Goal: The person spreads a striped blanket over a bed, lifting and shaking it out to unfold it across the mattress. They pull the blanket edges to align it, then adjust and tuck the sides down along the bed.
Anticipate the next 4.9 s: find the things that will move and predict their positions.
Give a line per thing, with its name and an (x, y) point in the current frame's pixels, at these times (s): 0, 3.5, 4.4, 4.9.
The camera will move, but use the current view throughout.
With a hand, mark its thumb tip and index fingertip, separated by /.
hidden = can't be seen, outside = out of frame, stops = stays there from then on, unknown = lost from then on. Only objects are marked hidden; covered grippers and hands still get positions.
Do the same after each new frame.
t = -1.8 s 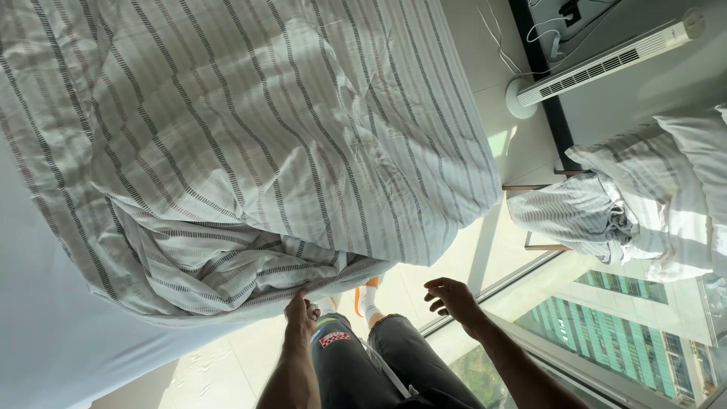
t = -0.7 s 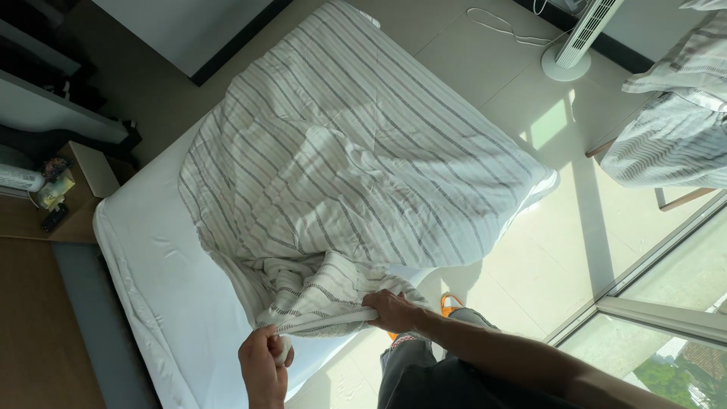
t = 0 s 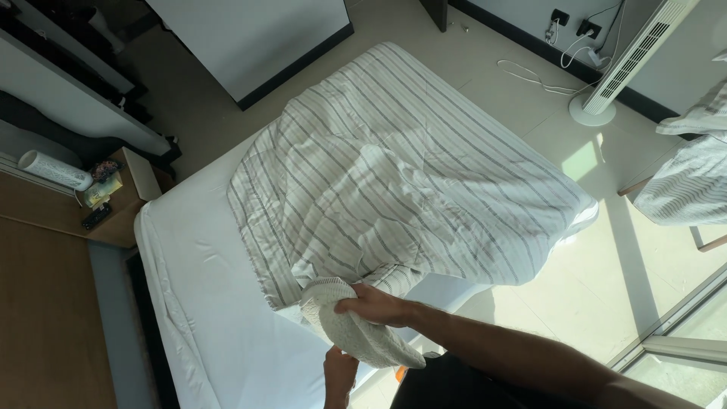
striped white blanket: (386, 193) (410, 157) (417, 124) (431, 110)
right hand: (339, 310)/(334, 305) (511, 281)/(519, 268) (498, 260)/(501, 252) (486, 201)/(488, 193)

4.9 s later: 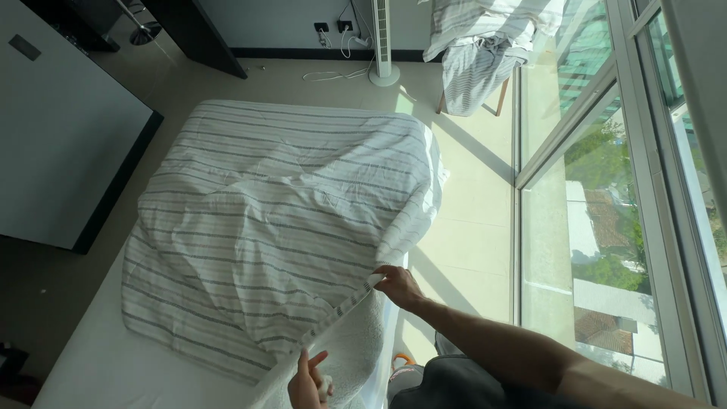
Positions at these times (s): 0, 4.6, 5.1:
striped white blanket: (284, 233) (338, 129) (338, 132)
right hand: (375, 284)/(374, 273) (496, 56)/(497, 62) (491, 55)/(496, 60)

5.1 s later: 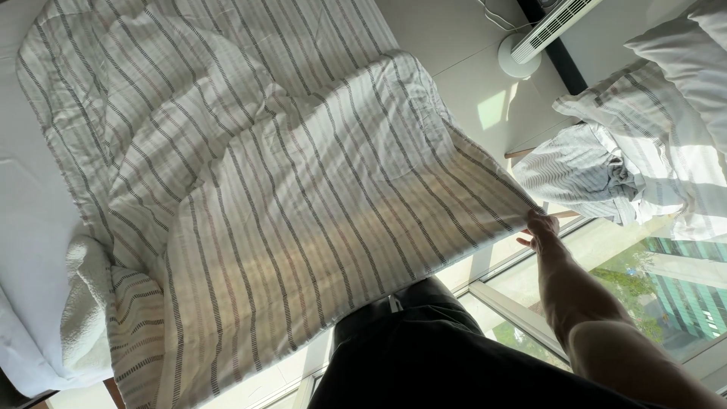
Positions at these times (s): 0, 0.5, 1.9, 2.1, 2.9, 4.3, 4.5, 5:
striped white blanket: (267, 148) (278, 146) (276, 132) (277, 136) (268, 192) stops
right hand: (525, 210)/(529, 214) (537, 214)/(541, 217) (537, 231)/(540, 233) (540, 231)/(540, 236) (541, 242)/(541, 244) (400, 245)/(398, 245) (410, 253)/(407, 251) (392, 276)/(393, 273)

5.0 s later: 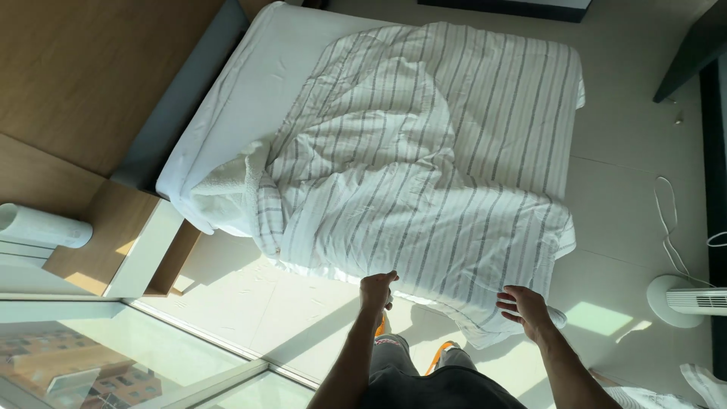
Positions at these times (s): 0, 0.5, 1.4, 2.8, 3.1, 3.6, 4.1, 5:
striped white blanket: (420, 170) (420, 170) (420, 170) (400, 192) (397, 181) (388, 133) (394, 127) (412, 141)
left hand: (392, 274)/(395, 281) (281, 327)/(289, 330) (211, 292)/(220, 293) (164, 185)/(167, 192) (176, 166)/(179, 173) (226, 160)/(230, 188) (240, 158)/(245, 159) (254, 201)/(254, 213)
right hand: (507, 287)/(503, 288) (441, 268)/(440, 270) (314, 232)/(316, 236) (249, 199)/(258, 200) (242, 198)/(260, 195) (229, 203)/(234, 200) (248, 236)/(250, 235) (255, 213)/(276, 206)

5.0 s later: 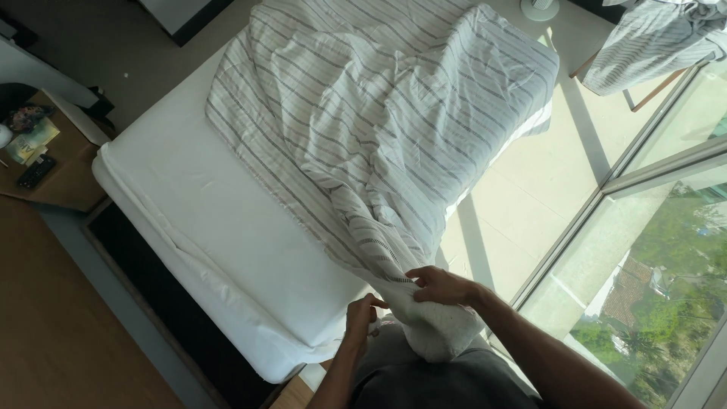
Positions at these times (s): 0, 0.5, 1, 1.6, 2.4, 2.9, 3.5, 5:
striped white blanket: (375, 119) (367, 67) (392, 69) (406, 89) (432, 106) (423, 98) (433, 97) (498, 30)
left hand: (380, 301)/(391, 311) (365, 205)/(387, 207) (336, 224)/(331, 220) (318, 219)/(305, 216) (311, 243)/(300, 246) (306, 233)/(292, 234) (308, 221)/(292, 228) (481, 88)/(466, 93)
right hand: (416, 299)/(407, 275) (444, 287)/(443, 262) (439, 290)/(433, 278) (432, 309)/(430, 295) (441, 278)/(434, 272) (427, 290)/(422, 290) (425, 292)/(418, 289) (542, 178)/(545, 176)

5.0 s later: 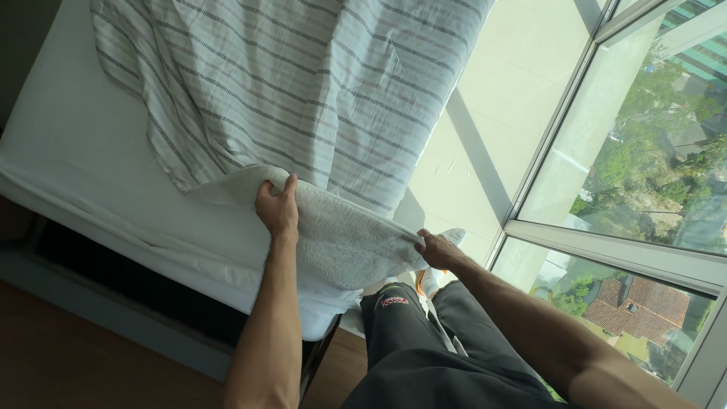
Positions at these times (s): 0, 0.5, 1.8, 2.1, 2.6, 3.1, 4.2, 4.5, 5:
striped white blanket: (295, 85) (95, 183) stops
left hand: (292, 176)/(281, 180) (284, 209)/(272, 208) (256, 287)/(264, 285) (304, 383)/(311, 371) outside (414, 327)/(412, 321) outside outside outside
right hand: (414, 244)/(419, 235) (415, 241)/(416, 236) (428, 268)/(417, 259) (482, 315)/(462, 294) (560, 401)/(530, 365) (590, 335)/(560, 313) outside outside outside

